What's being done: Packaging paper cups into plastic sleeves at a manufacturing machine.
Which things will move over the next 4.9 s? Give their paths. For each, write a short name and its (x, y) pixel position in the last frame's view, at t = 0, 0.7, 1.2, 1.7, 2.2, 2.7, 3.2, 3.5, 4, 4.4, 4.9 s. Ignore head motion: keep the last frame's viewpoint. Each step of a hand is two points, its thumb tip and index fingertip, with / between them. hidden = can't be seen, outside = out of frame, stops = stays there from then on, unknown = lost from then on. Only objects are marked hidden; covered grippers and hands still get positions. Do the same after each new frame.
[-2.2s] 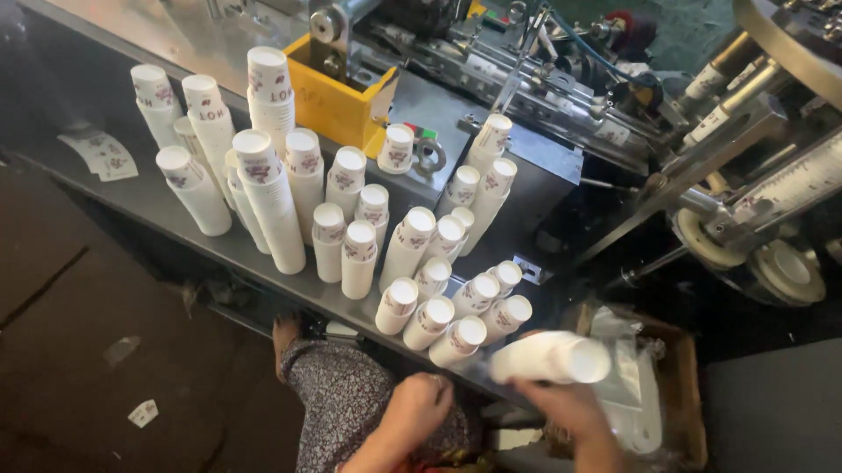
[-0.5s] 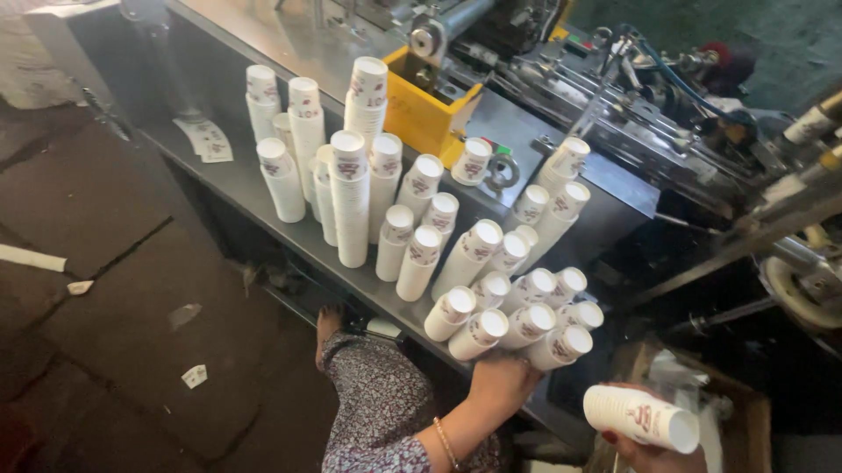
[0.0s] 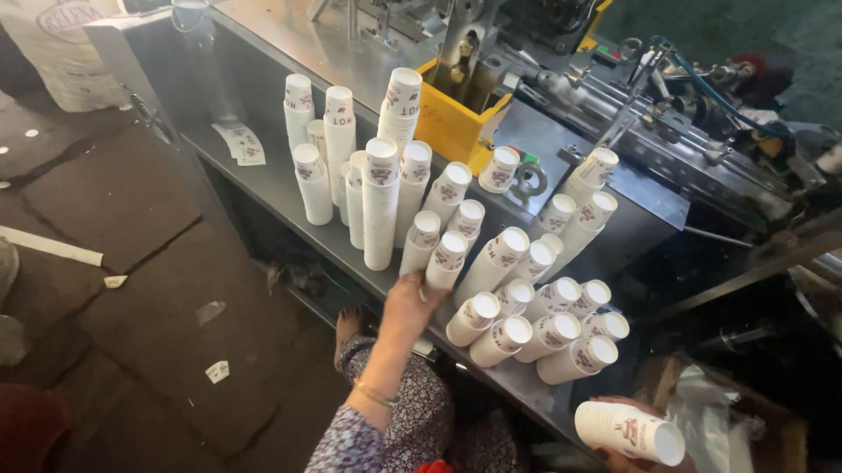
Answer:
stack of white printed paper cups: (640, 422) (601, 392) (581, 401) (579, 383) (571, 363) (572, 363) (662, 457) (677, 454) (636, 405) (600, 386) (606, 379)
short stack of white printed paper cups: (445, 263) (507, 381) (539, 404) (531, 380) (521, 367) stops
short stack of white printed paper cups: (418, 242) (418, 242) (418, 242) (418, 242) (418, 242) (418, 242) (414, 243) (414, 281) (572, 415) (550, 393) (552, 381)
left hand: (445, 289)/(428, 274) (494, 407)/(480, 377) (537, 427)/(534, 396) (523, 404)/(508, 381) (514, 378)/(508, 392) (519, 379)/(514, 399) (418, 272)/(402, 264) (418, 318)/(398, 291) (541, 436)/(535, 402) (525, 405)/(517, 405) (542, 397)/(533, 418)

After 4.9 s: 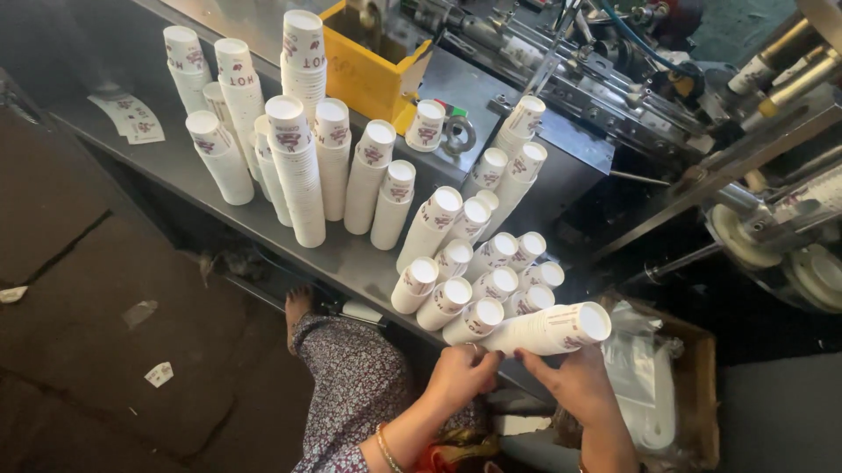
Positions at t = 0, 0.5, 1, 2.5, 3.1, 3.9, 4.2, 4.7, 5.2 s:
stack of white printed paper cups: (555, 328) (643, 365) (536, 368) (507, 343) (510, 347) (500, 387) (520, 389) (516, 393) (535, 394)
short stack of white printed paper cups: (505, 339) (511, 338) (528, 315) stops
left hand: (499, 355)/(493, 375) (506, 371)/(497, 373) (486, 384)/(484, 385) (497, 382)/(482, 397) (476, 370)/(477, 359) (496, 414)/(486, 385) (499, 423)/(484, 390) (496, 426)/(485, 378) (498, 427)/(490, 370)
right hand: (520, 356)/(534, 328) (580, 368)/(607, 334) (511, 383)/(532, 358) (561, 203)/(586, 174) (568, 340)/(568, 317) (520, 413)/(513, 358) (531, 406)/(528, 363) (526, 412)/(528, 373) (536, 418)/(547, 370)

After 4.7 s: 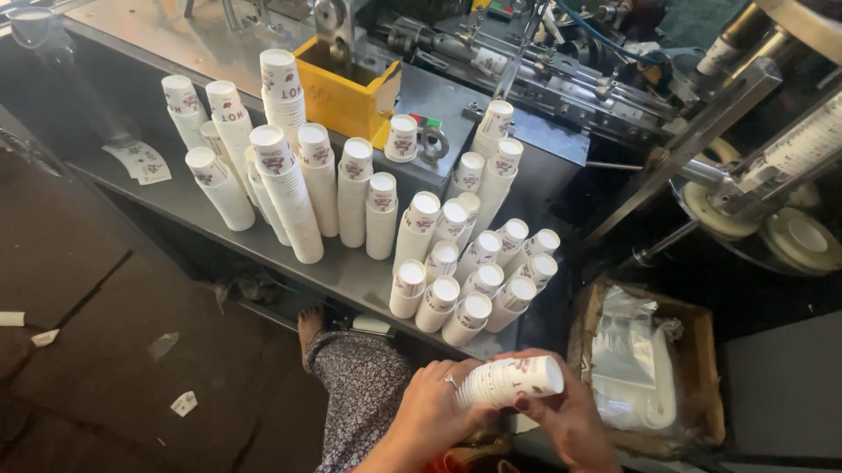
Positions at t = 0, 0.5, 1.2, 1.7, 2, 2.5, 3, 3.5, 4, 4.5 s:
stack of white printed paper cups: (508, 381) (525, 380) (525, 386) (537, 382) (541, 381) (543, 387) (542, 390) (563, 408) (512, 353) (485, 341)
short stack of white printed paper cups: (466, 319) (466, 319) (466, 319) (466, 319) (466, 319) (466, 319) (466, 319) (466, 319) (473, 313) (465, 283)
left hand: (491, 415)/(477, 369) (492, 414)/(480, 360) (493, 415)/(488, 368) (496, 415)/(483, 365) (496, 413)/(481, 364) (490, 417)/(487, 370) (500, 414)/(488, 363) (485, 406)/(493, 373) (471, 349)/(476, 343) (449, 358)/(449, 358)
right hand: (517, 397)/(519, 360) (527, 402)/(536, 356) (535, 406)/(536, 356) (544, 402)/(547, 353) (549, 398)/(558, 350) (549, 405)/(545, 360) (520, 401)/(539, 365) (531, 420)/(536, 369) (492, 372)/(509, 348) (477, 357)/(488, 334)

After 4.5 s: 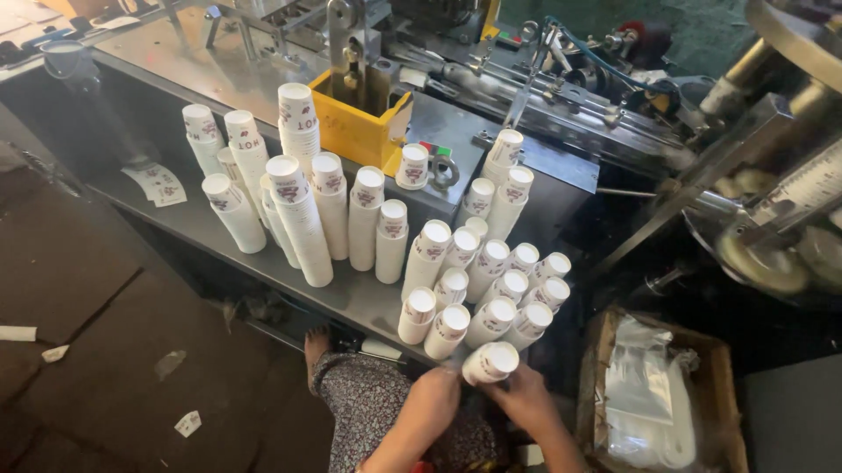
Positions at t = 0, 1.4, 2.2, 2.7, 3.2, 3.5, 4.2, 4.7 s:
stack of white printed paper cups: (489, 364) (471, 344) stops
tall stack of white printed paper cups: (300, 222) (304, 226) (480, 402) (526, 357) (519, 351) (521, 351) (624, 405) (545, 395)
left hand: (453, 381)/(454, 381) (346, 272)/(328, 264) (446, 414)/(438, 390) (476, 392)/(473, 389) (473, 401)/(489, 377) (476, 402)/(495, 379) (518, 400)/(520, 391) (495, 410)/(500, 405)
right hand: (482, 381)/(493, 357) (536, 398)/(526, 376) (514, 428)/(508, 353) (519, 384)/(537, 351) (518, 380)/(534, 355) (516, 378)/(529, 354) (584, 416)/(605, 382) (523, 414)/(537, 388)

